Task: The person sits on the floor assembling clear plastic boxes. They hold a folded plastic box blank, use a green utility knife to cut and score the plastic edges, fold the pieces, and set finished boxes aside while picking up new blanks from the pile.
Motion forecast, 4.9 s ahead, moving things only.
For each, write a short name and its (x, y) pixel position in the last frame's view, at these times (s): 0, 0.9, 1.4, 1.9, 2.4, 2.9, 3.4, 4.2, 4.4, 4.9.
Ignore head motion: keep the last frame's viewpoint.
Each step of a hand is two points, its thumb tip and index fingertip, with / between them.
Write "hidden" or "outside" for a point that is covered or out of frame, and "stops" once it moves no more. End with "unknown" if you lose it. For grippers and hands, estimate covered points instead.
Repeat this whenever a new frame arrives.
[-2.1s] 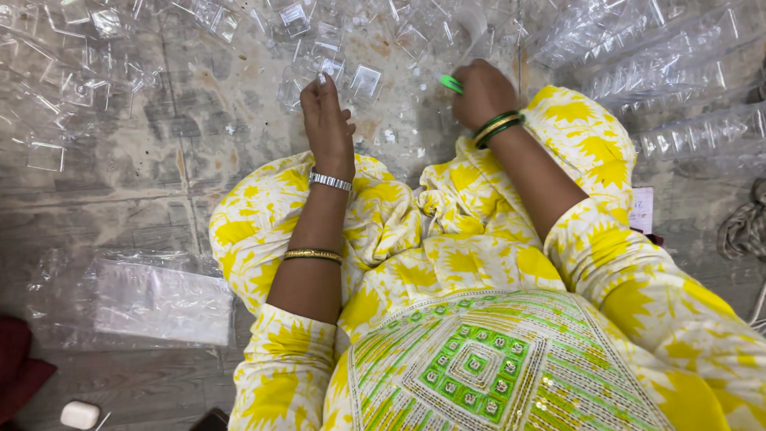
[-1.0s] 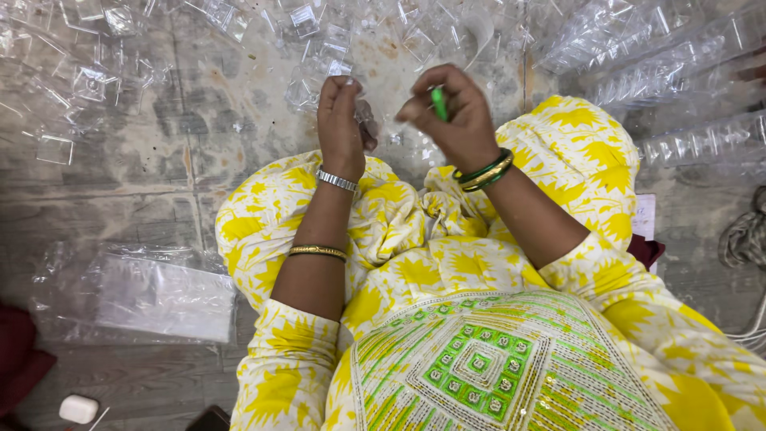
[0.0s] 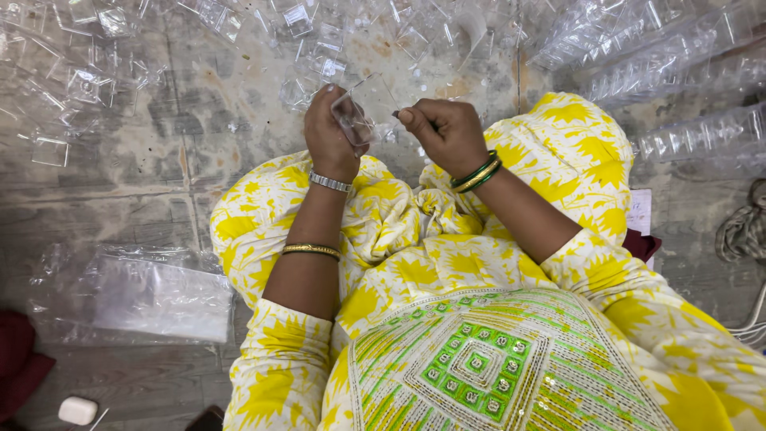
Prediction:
green utility knife: (399, 115) (431, 101) (403, 102) (412, 121) (409, 145) (457, 90) (454, 98) (443, 107) (455, 100) (488, 78)
clear plastic box: (361, 117) (377, 117) (369, 112) (354, 105) (363, 103) (414, 115) (420, 115) (413, 119) (421, 115) (466, 103)
left hand: (329, 89)/(343, 105) (357, 83)/(369, 98) (334, 88)/(346, 98) (322, 80)/(337, 94) (331, 81)/(338, 99) (388, 99)/(390, 97) (395, 118)/(397, 97) (383, 110)/(389, 104) (391, 117)/(397, 112) (373, 105)/(377, 96)
right hand: (401, 114)/(417, 132) (408, 99)/(417, 95) (406, 104)/(410, 119) (415, 106)/(407, 140) (413, 107)/(402, 152) (428, 103)/(432, 93) (440, 93)/(446, 80) (437, 106)/(438, 84) (441, 100)/(444, 85) (485, 88)/(487, 73)

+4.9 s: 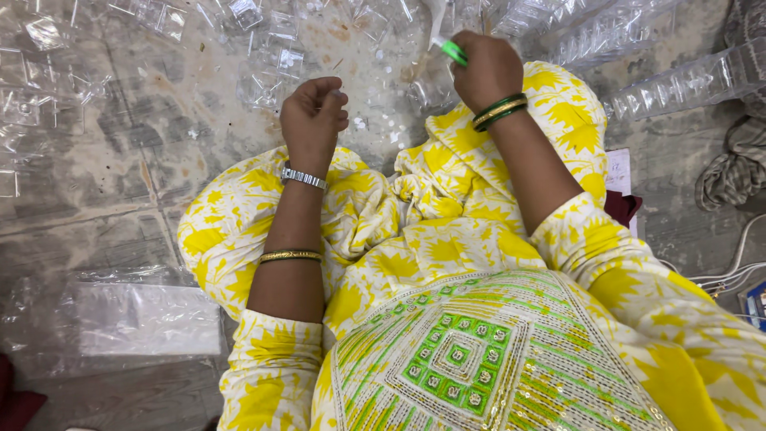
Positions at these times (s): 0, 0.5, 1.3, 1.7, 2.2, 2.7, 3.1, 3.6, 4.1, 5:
green utility knife: (454, 51) (450, 41) (373, 67) (405, 59) (421, 79) (419, 82) (421, 76) (417, 83) (436, 63) (527, 6)
clear plastic box: hidden hidden hidden (378, 75) (371, 76) (387, 86) (375, 87) (380, 110) (356, 105) (485, 38)
left hand: (338, 94)/(341, 84) (315, 86)/(303, 71) (325, 85)/(319, 75) (325, 84)/(320, 76) (340, 77)/(347, 89) (358, 96)/(348, 90) (347, 91)/(349, 81) (356, 102)/(355, 100) (319, 68)/(343, 86) (319, 77)/(328, 83)
right hand: (452, 62)/(452, 47) (469, 53)/(459, 43) (367, 77)/(364, 40) (392, 65)/(392, 62) (391, 76)/(384, 74) (386, 70)/(390, 80) (389, 72)/(391, 79) (388, 90)/(393, 93) (395, 64)/(402, 67) (525, 21)/(527, 7)

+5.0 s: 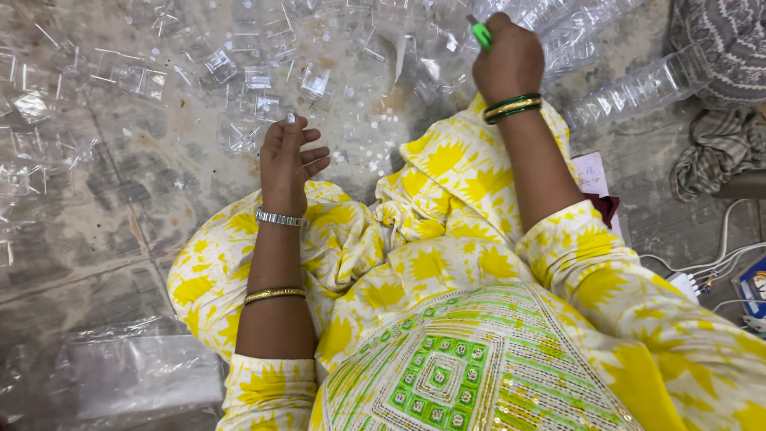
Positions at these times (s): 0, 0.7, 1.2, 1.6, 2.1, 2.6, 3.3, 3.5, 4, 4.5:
green utility knife: (481, 35) (477, 50) (413, 31) (352, 99) (373, 97) (380, 106) (346, 121) (342, 160) (329, 136) (365, 120)
clear plastic box: (315, 80) (315, 80) (315, 80) (315, 80) (337, 110) (316, 144) (310, 153) (299, 144) (294, 147) (321, 135)
white paper slip: (396, 48) (396, 48) (381, 49) (371, 50) (370, 62) stops
left hand: (294, 120)/(304, 123) (300, 124)/(302, 128) (304, 125)/(304, 127) (309, 123)/(310, 125) (295, 113)/(293, 114) (275, 115)/(299, 124) (280, 121)/(301, 141) (264, 121)/(286, 142) (254, 123)/(274, 136) (284, 116)/(297, 138)
right hand: (482, 48)/(482, 36) (482, 55)/(483, 45) (424, 36)/(419, 26) (370, 97)/(360, 83) (363, 108)/(362, 102) (347, 126)/(354, 123) (348, 124)/(354, 133) (348, 148)/(354, 157) (337, 138)/(343, 158) (344, 128)/(343, 126)

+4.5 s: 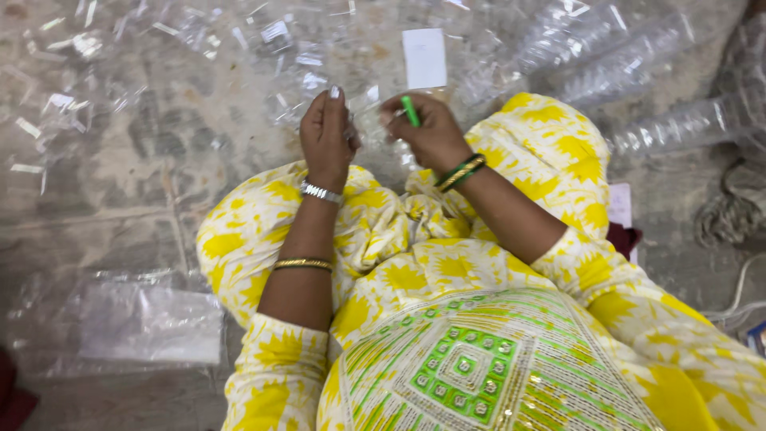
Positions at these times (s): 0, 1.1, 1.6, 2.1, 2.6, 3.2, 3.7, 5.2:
green utility knife: (410, 111) (496, 42) (297, 111) (406, 106) (412, 111) (424, 102) (393, 112) (428, 107)
clear plastic box: hidden hidden (303, 71) (385, 111) (376, 120) (358, 121) (360, 124) (370, 119)
clear plastic box: hidden hidden hidden (364, 101) (388, 83) stops
left hand: (333, 93)/(341, 117) (288, 100)/(275, 93) (248, 119)/(235, 105) (277, 97)/(259, 91) (310, 90)/(313, 92) (324, 86)/(349, 98) (329, 92)/(350, 101) (344, 92)/(360, 92)
right hand: (389, 115)/(388, 113) (483, 34)/(486, 26) (297, 121)/(270, 100) (403, 108)/(380, 94) (384, 123)/(386, 124) (429, 82)/(411, 97) (395, 111)/(401, 120) (399, 103)/(402, 106)

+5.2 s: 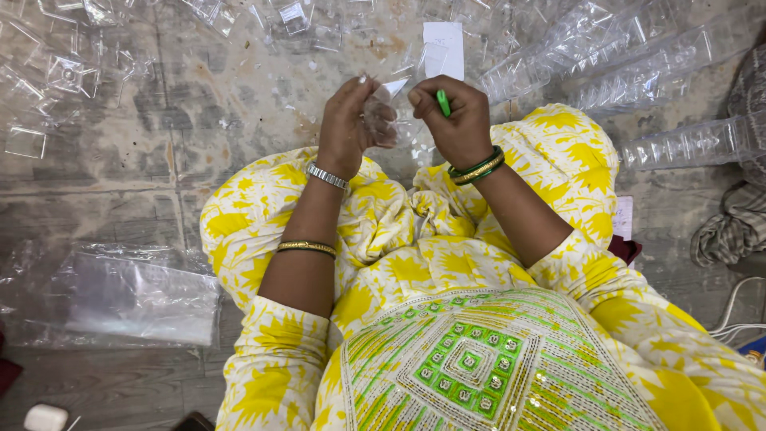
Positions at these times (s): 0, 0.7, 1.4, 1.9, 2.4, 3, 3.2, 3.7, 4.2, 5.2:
green utility knife: (443, 103) (409, 113) (422, 120) (408, 106) (389, 140) (524, 88) (538, 88) (433, 82) (423, 96) (438, 107)
clear plastic box: (383, 110) (361, 101) (349, 101) (368, 106) (349, 104) (496, 84) (508, 84) hidden hidden hidden
clear plastic box: (405, 66) (405, 66) (405, 66) (405, 66) (405, 66) (405, 66) (405, 66) (405, 66) (399, 88) (389, 106)
left hand: (359, 80)/(375, 82) (324, 78)/(340, 85) (312, 80)/(332, 89) (332, 78)/(350, 91) (315, 79)/(334, 90) (327, 76)/(346, 78) (329, 76)/(346, 79) (340, 82)/(343, 86) (358, 87)/(355, 90) (359, 79)/(373, 95)
right hand: (414, 96)/(417, 100) (412, 102)/(401, 117) (403, 111)/(402, 117) (413, 107)/(410, 117) (390, 138)/(386, 150) (512, 82)/(513, 78) (526, 74)/(537, 75) (439, 85)/(432, 55) (427, 97)/(419, 78) (410, 113)/(413, 90)

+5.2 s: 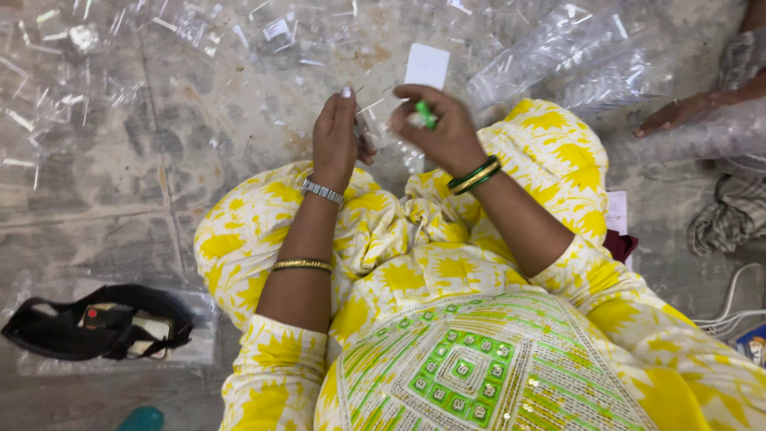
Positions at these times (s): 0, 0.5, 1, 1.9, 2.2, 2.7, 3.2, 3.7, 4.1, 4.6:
green utility knife: (425, 115) (601, 61) outside (359, 151) (416, 104) (415, 121) (417, 130) (426, 116) (421, 116) (430, 104)
clear plastic box: (373, 120) hidden hidden (343, 150) (375, 124) (372, 128) (372, 154) (373, 146) (363, 139) (384, 106)
clear plastic bag: (563, 42) outside hidden hidden hidden hidden hidden hidden hidden hidden
left hand: (345, 92)/(360, 106) (326, 95)/(340, 98) (322, 96)/(318, 97) (309, 92)/(297, 93) (317, 91)/(311, 92) (347, 88)/(378, 107) (356, 92)/(386, 124) (335, 87)/(367, 119) (322, 84)/(344, 104) (367, 112)/(370, 86)
right hand: (397, 122)/(400, 100) (565, 8)/outside outside (355, 165)/(342, 138) (390, 119)/(389, 114) (382, 119)/(375, 112) (389, 141)/(382, 139) (400, 104)/(394, 108) (391, 120)/(387, 103) (414, 95)/(411, 88)

